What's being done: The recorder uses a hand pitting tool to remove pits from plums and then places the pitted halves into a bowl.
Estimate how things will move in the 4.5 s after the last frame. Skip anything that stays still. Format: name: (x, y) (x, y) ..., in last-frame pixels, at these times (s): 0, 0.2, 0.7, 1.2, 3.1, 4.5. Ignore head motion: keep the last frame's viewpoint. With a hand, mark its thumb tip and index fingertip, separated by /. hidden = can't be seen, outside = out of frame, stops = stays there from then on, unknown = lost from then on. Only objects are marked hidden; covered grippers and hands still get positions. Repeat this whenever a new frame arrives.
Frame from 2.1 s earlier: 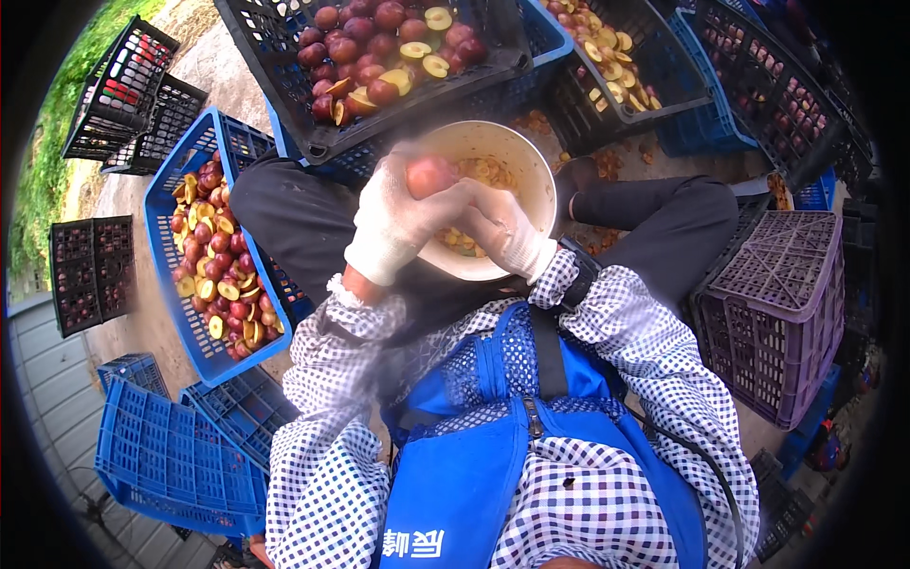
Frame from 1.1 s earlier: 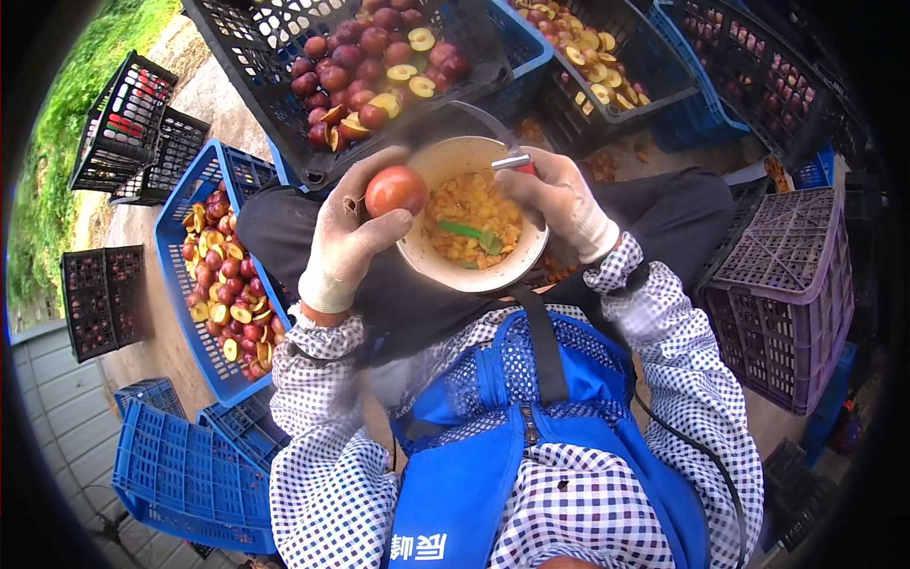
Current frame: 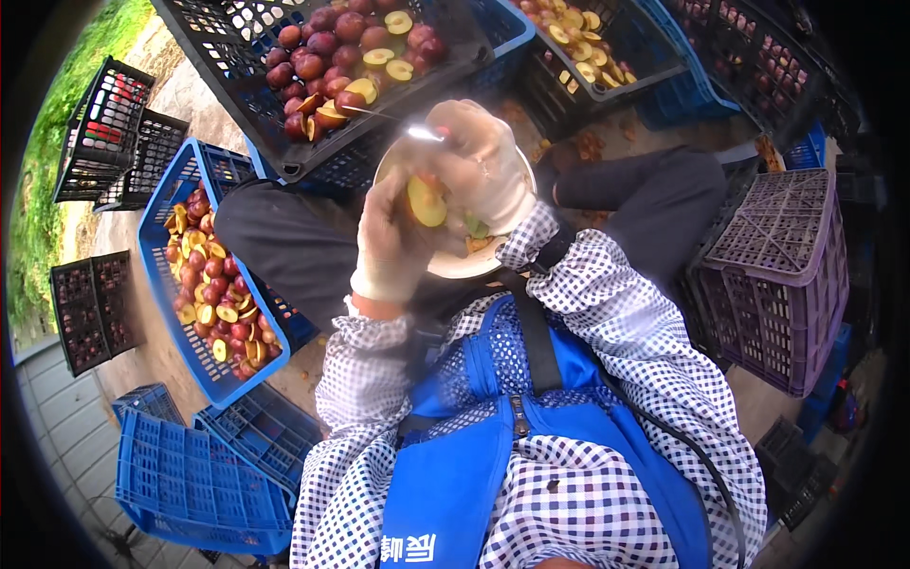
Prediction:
red-handled pitting knife with curved blade: (424, 132) (424, 131) (608, 121) (568, 135) (446, 205) (441, 202)
orange-red plum: (427, 199) (390, 200) (269, 141) hidden hidden hidden
red plum: hidden hidden hidden hidden (438, 212) (401, 186)
left hand: (413, 176)/(439, 163) (349, 206)/(372, 184) (287, 122)/(280, 123) (353, 38)/(368, 22) (410, 189)/(437, 184) (350, 180)/(416, 165)
right hand: (410, 147)/(430, 149) (390, 151)/(401, 153) (587, 110)/(577, 126) (552, 131)/(544, 144) (448, 231)/(470, 219) (436, 226)/(455, 221)

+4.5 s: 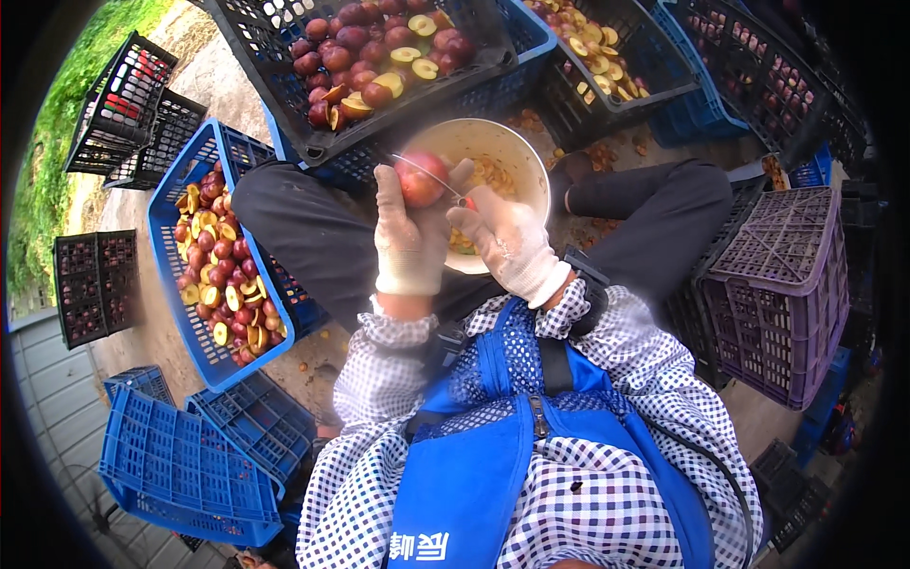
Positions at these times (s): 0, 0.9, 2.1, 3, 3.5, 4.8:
red-handled pitting knife with curved blade: (458, 195) (451, 203) hidden (492, 97) (437, 143) (547, 29)
red plum: (419, 178) (420, 177) (429, 178) (461, 154) hidden (325, 87)
left hand: (371, 168)/(435, 159) (411, 169)/(442, 154) (465, 192)/(444, 155) (487, 165)/(446, 110) (394, 154)/(435, 148) (349, 62)/(344, 71)
right hand: (452, 217)/(470, 214) (444, 223)/(443, 208) (461, 206)/(441, 191) (469, 105)/(459, 122) (419, 158)/(445, 157) (514, 22)/(514, 44)

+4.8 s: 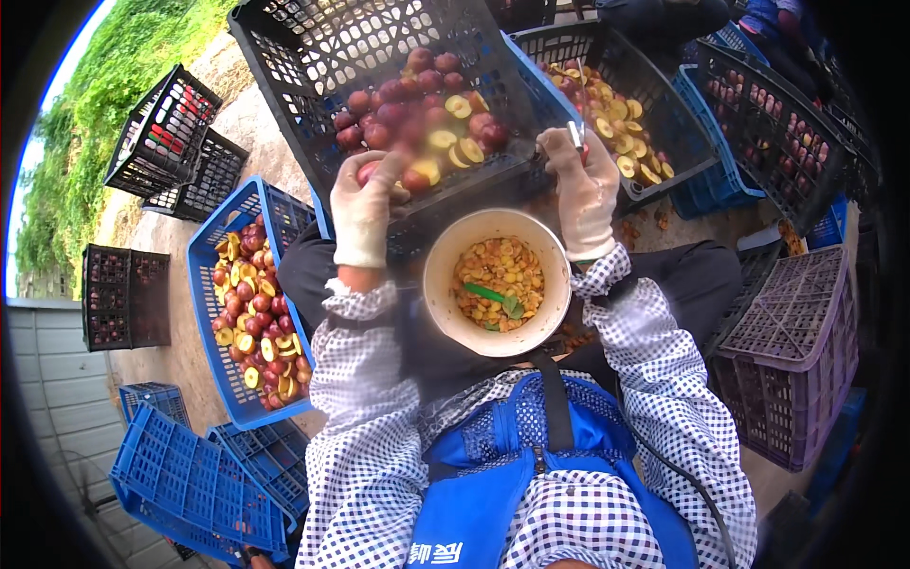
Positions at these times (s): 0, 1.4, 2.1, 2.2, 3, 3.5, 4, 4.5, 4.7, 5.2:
red-handled pitting knife with curved blade: (579, 137) (608, 215) (552, 285) (521, 294) (496, 291) (528, 296) (507, 309) (499, 290) (502, 297) (510, 305)
purple-red plum: hidden (477, 189) (485, 287) (487, 291) (481, 302) (459, 281) (469, 287) (474, 277) (479, 283) (450, 292)
left hand: (395, 153)/(389, 157) (464, 183)/(479, 154) (439, 257)/(502, 260) (456, 262)/(504, 264) (464, 279)/(491, 286) (450, 291)/(459, 248) (443, 288)/(476, 258) (494, 292)/(478, 259) (489, 300)/(489, 257) (470, 311)/(459, 272)
right hand: (549, 131)/(548, 148) (616, 220)/(578, 220) (549, 308)/(536, 308) (516, 318)/(528, 306) (491, 315)/(510, 303) (533, 312)/(521, 323) (501, 325)/(521, 319) (496, 307)/(502, 293) (492, 311)/(491, 287) (508, 323)/(518, 313)

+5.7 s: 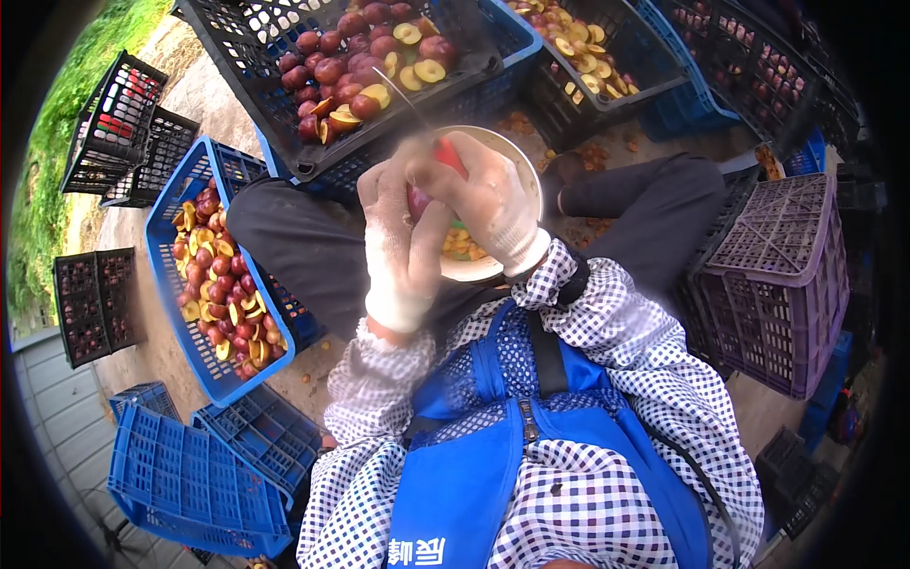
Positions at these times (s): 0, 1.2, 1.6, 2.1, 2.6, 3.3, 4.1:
red-handled pitting knife with curved blade: (434, 137) (442, 151) (593, 111) (560, 132) (525, 143) (482, 202) (456, 219)
purple-red plum: (422, 199) (426, 228) (236, 261) hidden hidden hidden hidden
orange-red plum: hidden hidden hidden hidden (366, 79) (449, 202) (441, 224)
left hand: (442, 201)/(417, 149) (418, 217)/(441, 213) (215, 219)/(222, 214) (334, 85)/(327, 69) (316, 54)/(367, 49) (407, 180)/(464, 181) (417, 195)/(442, 212)
right hand: (416, 171)/(420, 172) (426, 167)/(428, 174) (572, 120)/(564, 130) (545, 139)/(539, 148) (517, 154)/(514, 160) (483, 221)/(497, 222) (452, 235)/(475, 228)

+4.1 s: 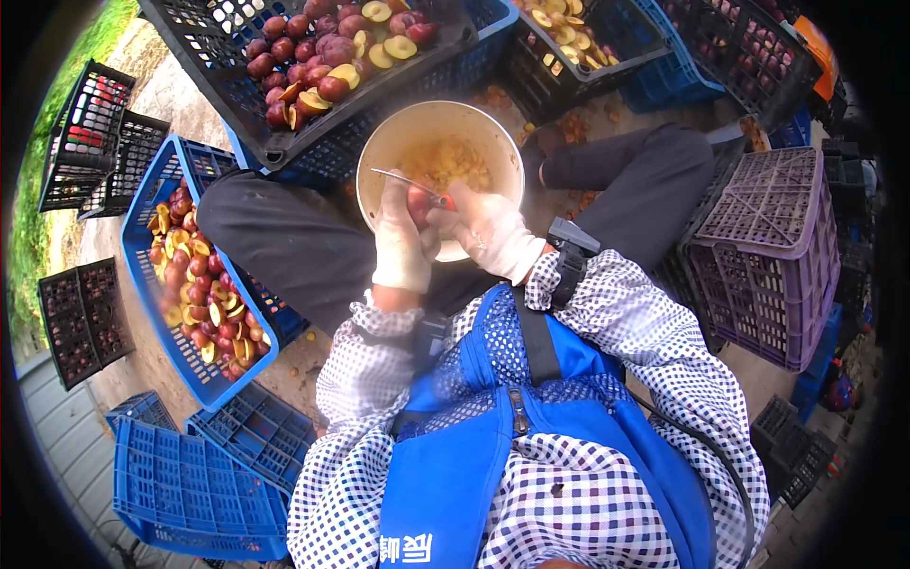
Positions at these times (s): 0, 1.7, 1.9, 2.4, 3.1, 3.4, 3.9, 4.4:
red-handled pitting knife with curved blade: (435, 198) (435, 188) (372, 166) (461, 204) (421, 105) (413, 142) (484, 102) (438, 133)
orange-red plum: (419, 203) (395, 176) (407, 183) (394, 195) (405, 172) (408, 199) (426, 193) (434, 200)
left hand: (393, 174)/(419, 191) (408, 184)/(423, 155) (435, 199)/(407, 162) (428, 220)/(402, 168) (419, 172)/(392, 126) (366, 159)/(423, 144) (371, 161)/(442, 160) (425, 184)/(452, 175)
right hand: (432, 214)/(455, 206) (426, 212)/(411, 206) (438, 217)/(420, 207) (470, 219)/(460, 221) (384, 142)/(405, 135) (391, 155)/(405, 153) (450, 118)/(444, 123) (428, 136)/(424, 142)

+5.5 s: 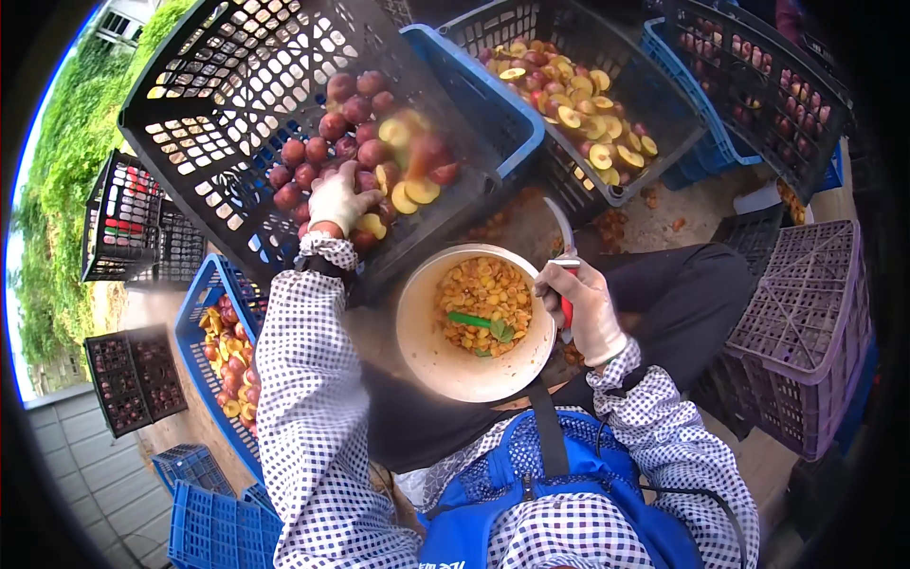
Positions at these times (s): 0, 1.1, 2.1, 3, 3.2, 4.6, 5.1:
red-handled pitting knife with curved blade: (566, 265) (504, 278) (490, 335) (502, 362) (468, 384) (473, 372) (466, 374)
purple plum: hidden (423, 258) (466, 362) (434, 373) (434, 373) (437, 368) (433, 380)
left hand: (370, 191)/(352, 168) (399, 256)/(438, 243) (440, 343)/(476, 330) (378, 362)/(441, 336) (377, 359)/(443, 340) (383, 371)/(444, 333) (423, 383)/(449, 346)
right hand: (553, 261)/(545, 280) (475, 307)/(473, 291) (496, 365)/(497, 345) (508, 384)/(510, 384) (474, 404)/(489, 389) (470, 395)/(492, 381) (463, 395)/(459, 368)

